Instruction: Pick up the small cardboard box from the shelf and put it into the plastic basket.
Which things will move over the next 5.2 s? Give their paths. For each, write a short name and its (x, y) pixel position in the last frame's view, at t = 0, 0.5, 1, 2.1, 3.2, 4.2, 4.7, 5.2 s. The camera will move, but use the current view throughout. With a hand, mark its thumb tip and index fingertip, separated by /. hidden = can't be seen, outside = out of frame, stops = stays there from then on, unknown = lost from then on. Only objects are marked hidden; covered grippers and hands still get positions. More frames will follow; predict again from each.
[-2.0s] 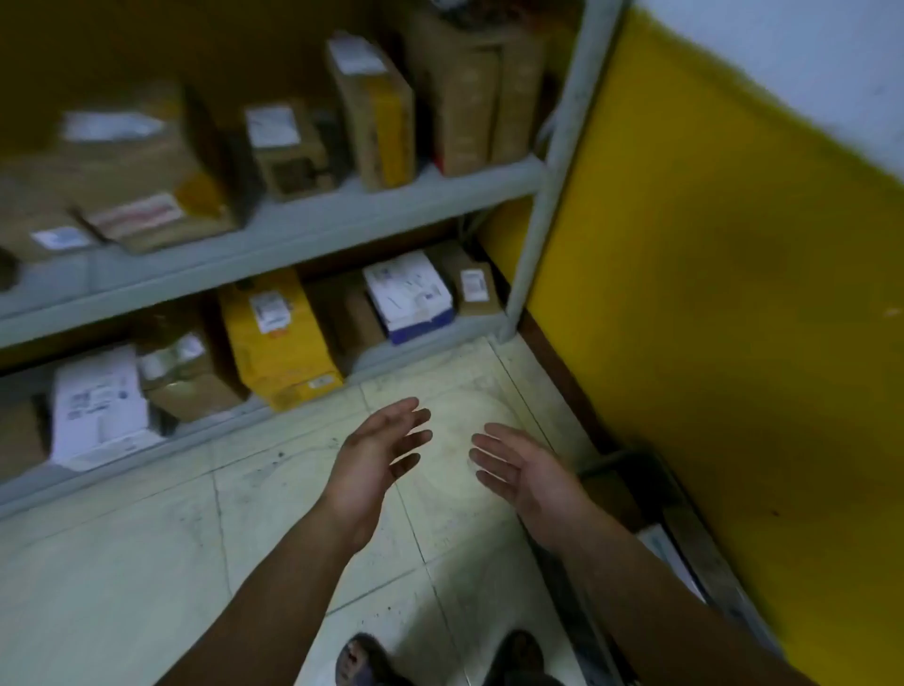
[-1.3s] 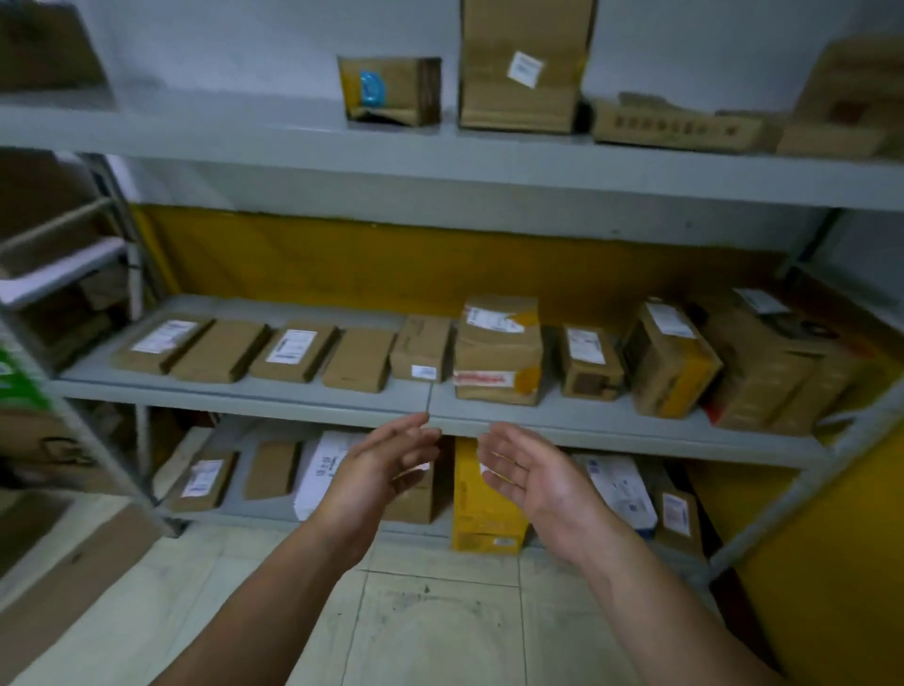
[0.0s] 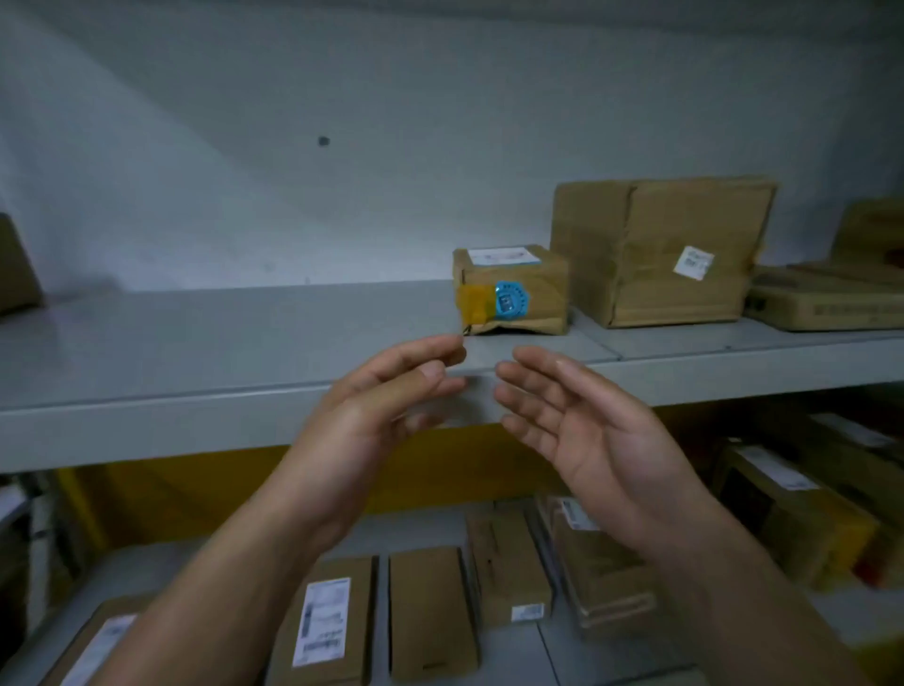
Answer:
small cardboard box with blue sticker: (510, 290) (510, 290) (490, 286) (439, 243) (462, 257) outside hidden hidden
left hand: (441, 374)/(461, 339) (451, 259)/(447, 240) (457, 247)/(454, 268) (401, 305)/(384, 281) (390, 255)/(393, 251) outside outside unknown
right hand: (560, 365)/(514, 352) (548, 242)/(553, 214) (525, 242)/(516, 250) (502, 266)/(498, 256) (534, 270)/(523, 250) outside unknown

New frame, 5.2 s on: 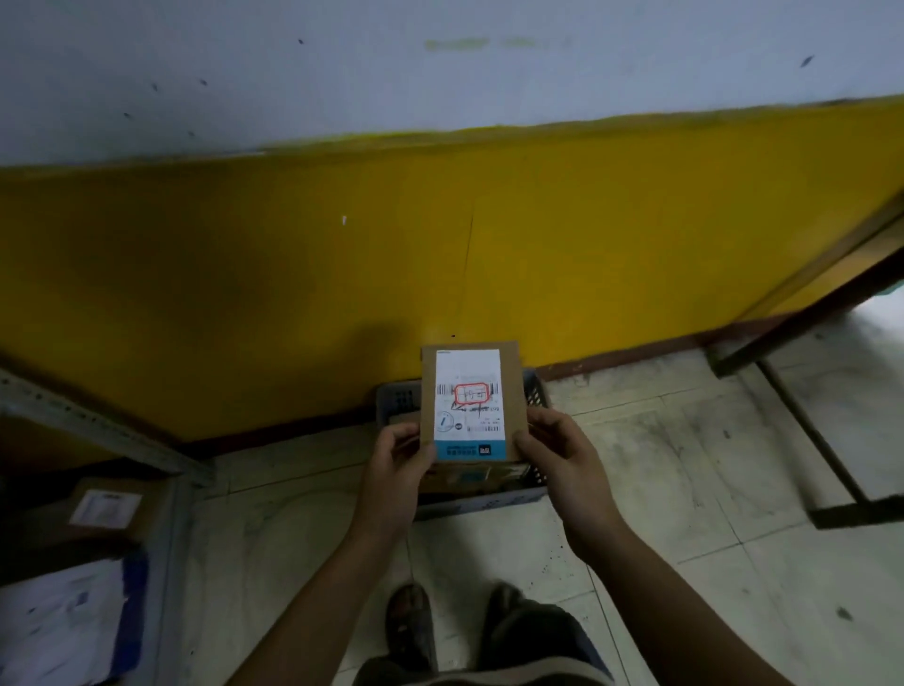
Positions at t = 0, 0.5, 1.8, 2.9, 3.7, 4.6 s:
small cardboard box with blue sticker: (473, 413) (538, 361) (520, 455) (523, 456) (516, 430) hidden
left hand: (432, 442)/(429, 428) (519, 394)/(506, 379) (500, 452)/(493, 436) (504, 454)/(501, 447) (482, 426)/(481, 423) outside
right hand: (522, 437)/(516, 416) (570, 385)/(570, 368) (534, 459)/(535, 451) (528, 466)/(526, 461) (514, 439)/(511, 437) (313, 631)/(291, 639)

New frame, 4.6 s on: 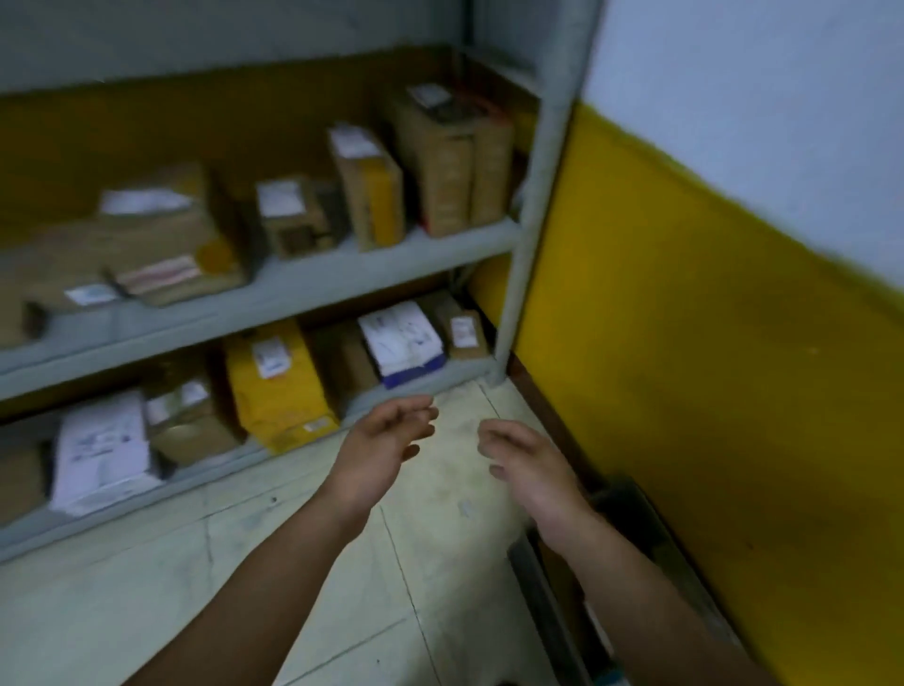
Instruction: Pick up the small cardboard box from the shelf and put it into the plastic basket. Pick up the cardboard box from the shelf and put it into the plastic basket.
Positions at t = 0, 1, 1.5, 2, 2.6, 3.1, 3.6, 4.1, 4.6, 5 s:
left hand: (424, 410)/(438, 398) outside outside outside outside outside unknown
right hand: (481, 432)/(472, 421) outside outside outside outside outside outside outside outside outside

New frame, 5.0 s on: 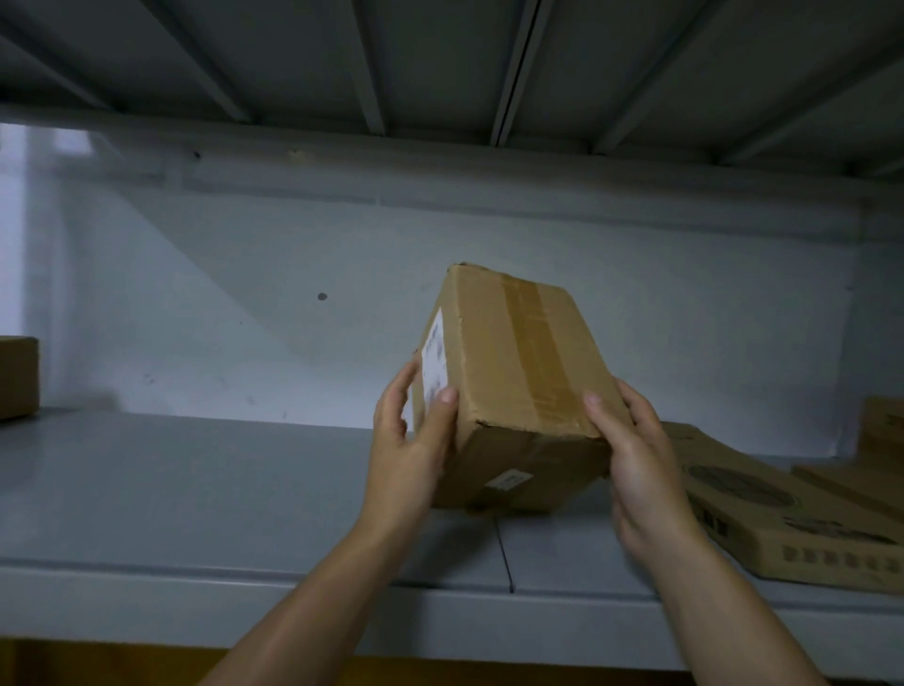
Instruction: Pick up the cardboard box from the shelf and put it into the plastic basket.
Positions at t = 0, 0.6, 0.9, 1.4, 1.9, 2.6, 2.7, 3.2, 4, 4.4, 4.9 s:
medium taped cardboard box with white labels: (514, 389) (500, 370) (501, 386) (491, 425) (493, 426) (602, 401) (662, 412) outside hidden hidden hidden
left hand: (452, 387)/(424, 352) (441, 403)/(397, 368) (418, 397)/(405, 361) (395, 406)/(419, 415) (396, 407)/(420, 418) (511, 421)/(492, 366) (558, 429)/(539, 370) outside unknown
right hand: (583, 390)/(598, 367) (596, 405)/(584, 379) (585, 411)/(555, 403) (580, 431)/(554, 418) (582, 434)/(555, 421) (738, 424)/(659, 415) (825, 438)/(732, 424) unknown

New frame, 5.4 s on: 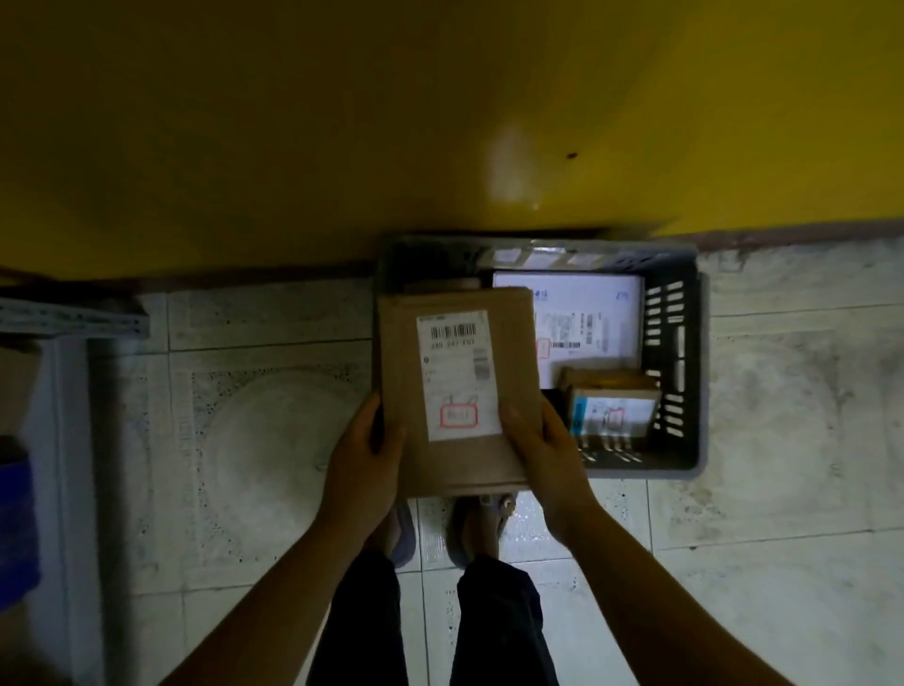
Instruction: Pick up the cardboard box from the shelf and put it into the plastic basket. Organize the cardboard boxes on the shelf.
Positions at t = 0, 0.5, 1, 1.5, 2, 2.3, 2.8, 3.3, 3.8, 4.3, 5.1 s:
medium taped cardboard box with white labels: (460, 392) (446, 350) (446, 325) (447, 325) (444, 338) (444, 338) (444, 338) hidden hidden hidden hidden
left hand: (405, 410)/(405, 374) (428, 407)/(428, 360) (430, 389)/(438, 332) (435, 382)/(441, 329) (425, 387)/(429, 368) (362, 441)/(367, 423) outside unknown
right hand: (501, 407)/(504, 385) (483, 364)/(483, 355) (478, 337)/(486, 332) (483, 336)/(498, 328) (478, 382)/(482, 378) (445, 443)/(428, 449) outside unknown

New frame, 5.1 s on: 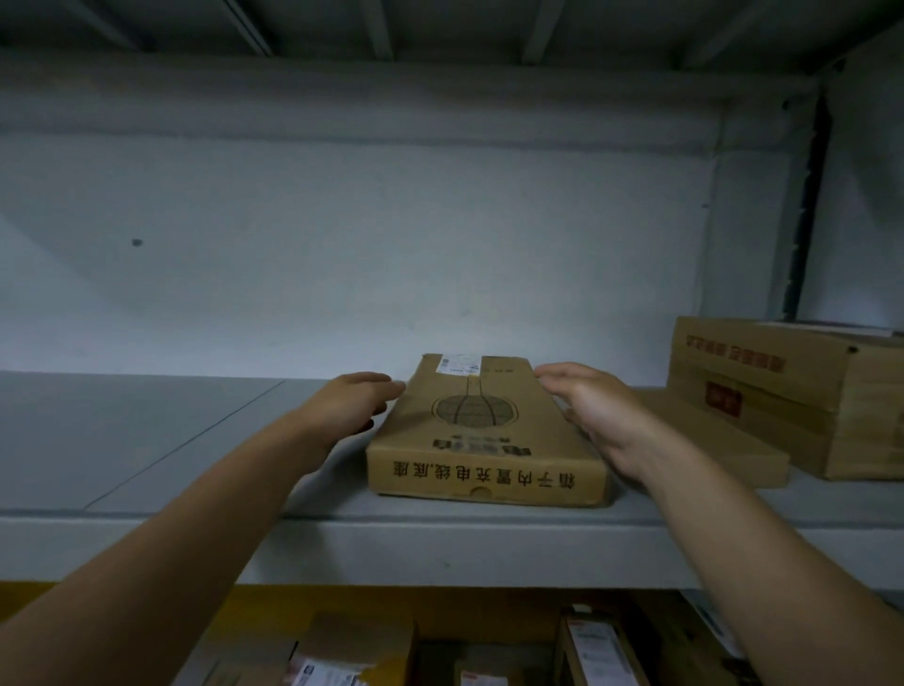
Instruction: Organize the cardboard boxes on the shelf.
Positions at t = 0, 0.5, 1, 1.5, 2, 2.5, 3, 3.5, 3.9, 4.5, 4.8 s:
flat cardboard box with mosquito swatter print: (483, 427) (483, 426) (463, 427) (458, 443) (446, 457) (445, 467) (421, 460) (422, 453) (429, 459) (438, 446) (420, 426)
left hand: (402, 384)/(393, 381) (409, 382)/(412, 396) (391, 372)/(394, 394) (385, 376)/(409, 385) (380, 333)/(412, 360) (384, 340)/(411, 356) (335, 341)/(375, 329) (333, 367)/(366, 334) (351, 340)/(372, 332) (381, 393)/(392, 370) (356, 370)/(371, 383)
right hand: (541, 383)/(526, 372) (529, 385)/(518, 379) (534, 377)/(529, 373) (523, 367)/(519, 379) (525, 372)/(509, 380) (521, 356)/(502, 366) (534, 391)/(495, 376) unknown

